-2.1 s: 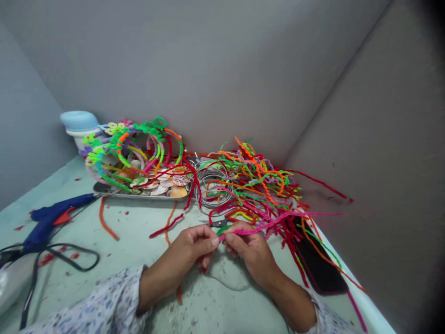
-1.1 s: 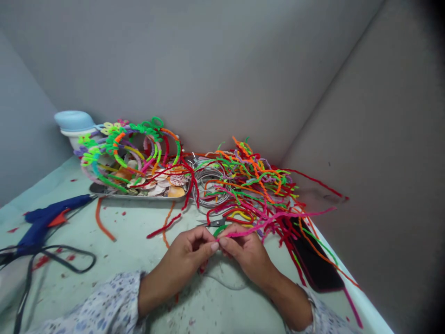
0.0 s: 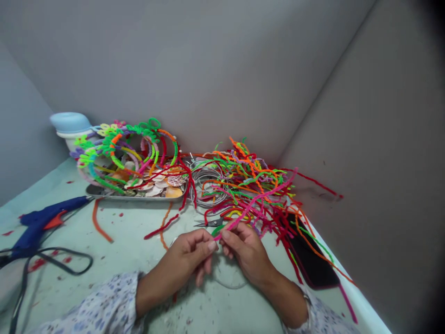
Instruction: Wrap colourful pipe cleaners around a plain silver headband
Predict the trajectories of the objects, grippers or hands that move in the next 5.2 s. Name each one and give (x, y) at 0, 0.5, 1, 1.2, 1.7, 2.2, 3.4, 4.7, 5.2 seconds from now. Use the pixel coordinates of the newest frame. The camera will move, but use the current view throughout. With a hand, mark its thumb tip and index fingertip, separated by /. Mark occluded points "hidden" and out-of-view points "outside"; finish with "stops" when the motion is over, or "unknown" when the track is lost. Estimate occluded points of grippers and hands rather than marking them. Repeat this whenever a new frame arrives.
pink pipe cleaner strand: (253, 201) (252, 203) (252, 208) (252, 211) (238, 220) (230, 227) (220, 244) (215, 248) (210, 255)
left hand: (218, 242)/(215, 254) (216, 242)/(214, 256) (211, 242)/(209, 257) (212, 238)/(210, 254) (214, 243)/(221, 257) (215, 240)/(216, 261) (217, 242)/(221, 267) stops
right hand: (223, 231)/(222, 233) (233, 221)/(234, 226) (242, 214)/(240, 219) (246, 212)/(245, 220) (235, 219)/(230, 224) (244, 212)/(241, 217) (247, 211)/(245, 216) (241, 213)/(243, 217) (244, 212)/(246, 215)

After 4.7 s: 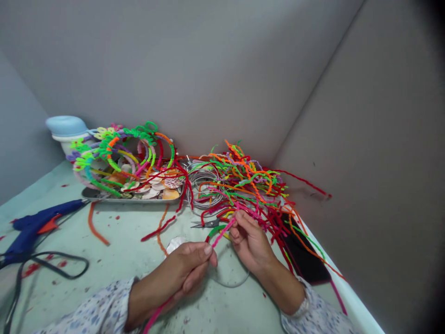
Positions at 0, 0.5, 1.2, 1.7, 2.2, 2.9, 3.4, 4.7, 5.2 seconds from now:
pink pipe cleaner strand: (211, 248) (206, 255) (193, 265) (191, 268) (187, 273) (180, 282) (178, 285) (182, 287) (180, 289)
left hand: (213, 244)/(217, 265) (213, 246)/(217, 266) (211, 243)/(214, 260) (209, 241)/(213, 259) (209, 238)/(220, 251) (211, 241)/(215, 252) (213, 246)/(213, 255) (213, 246)/(213, 259) (213, 244)/(214, 258)
right hand: (236, 214)/(239, 218) (239, 212)/(241, 215) (242, 209)/(241, 215) (242, 208)/(239, 212) (228, 218)/(223, 217) (218, 234)/(213, 233) (217, 240)/(213, 241) (219, 233)/(214, 238) (217, 232)/(217, 241)

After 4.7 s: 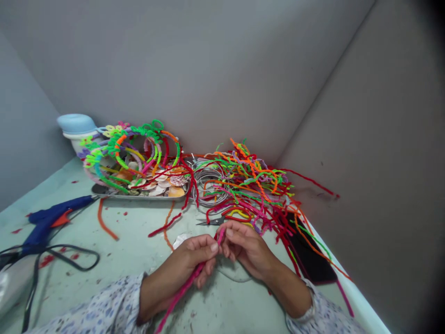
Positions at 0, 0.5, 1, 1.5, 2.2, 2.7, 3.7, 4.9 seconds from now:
pink pipe cleaner strand: (190, 281) (188, 283) (187, 284) (194, 282) (199, 276) (207, 268) (223, 258) (240, 248)
left hand: (220, 243)/(219, 255) (220, 240)/(221, 254) (220, 240)/(222, 253) (222, 242)/(225, 254) (223, 244)/(227, 258) (225, 246)/(230, 263) (226, 252)/(230, 268) (232, 266)/(233, 279)
right hand: (226, 230)/(221, 234) (223, 229)/(223, 238) (227, 223)/(226, 232) (232, 219)/(232, 225) (237, 214)/(235, 222) (244, 209)/(243, 217) (257, 197)/(257, 206) (282, 185)/(284, 193)

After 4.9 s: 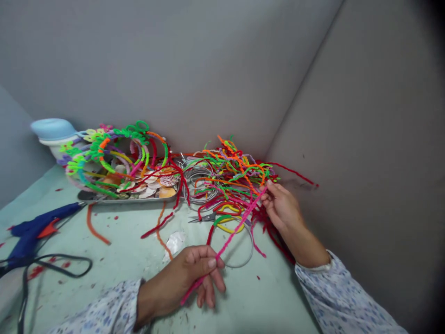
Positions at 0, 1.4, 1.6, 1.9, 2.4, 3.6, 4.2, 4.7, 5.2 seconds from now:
pink pipe cleaner strand: (228, 241) (253, 231) (253, 230) (253, 227) (249, 225) (253, 229) (256, 233) (252, 227) (247, 224)
left hand: (221, 258)/(223, 270) (225, 273)/(227, 285) (225, 272)/(223, 287) (226, 270)/(224, 282) (227, 270)/(225, 287) (230, 280)/(223, 302) (229, 284)/(225, 306) (225, 271)/(221, 290) (226, 273)/(220, 293)
right hand: (266, 179)/(268, 186) (287, 175)/(290, 181) unknown

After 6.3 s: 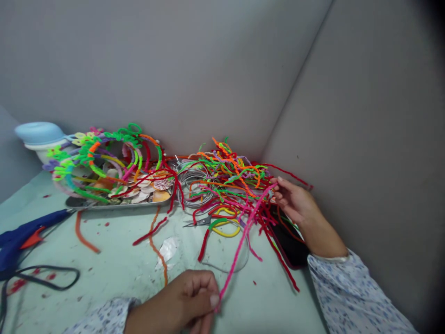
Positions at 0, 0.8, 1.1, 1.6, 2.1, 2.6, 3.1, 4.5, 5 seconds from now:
pink pipe cleaner strand: (245, 234) (228, 218) (230, 211) (236, 215) (252, 192) (230, 195) (240, 197) (237, 195) (234, 206)
left hand: (226, 294)/(215, 308) (213, 267)/(208, 282) (214, 268)/(209, 285) (211, 265)/(210, 281) (207, 259)/(208, 278) (205, 259)/(207, 273) (204, 257)/(203, 272) (206, 262)/(200, 272) (203, 268)/(198, 275)
right hand: (277, 179)/(276, 182) (256, 192)/(256, 199) (223, 229)/(225, 233) (227, 228)/(229, 231) (225, 226)/(226, 228) (207, 247)/(209, 248) (205, 248)/(209, 249) (206, 251)/(209, 251) (207, 250)/(210, 252)

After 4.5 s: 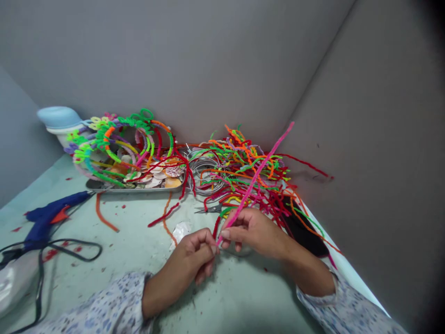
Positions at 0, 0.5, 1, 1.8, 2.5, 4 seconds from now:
pink pipe cleaner strand: (253, 182) (250, 193) (241, 189) (262, 183) (257, 204) (276, 212)
left hand: (220, 246)/(214, 254) (217, 251)/(212, 257) (221, 244)/(218, 255) (219, 247)/(214, 260) (221, 248)/(215, 262) (225, 257)/(214, 277)
right hand: (221, 234)/(223, 235) (223, 233)/(225, 237) (223, 228)/(223, 230) (253, 186)/(251, 194) (258, 207)/(250, 211) (330, 160)/(333, 167)

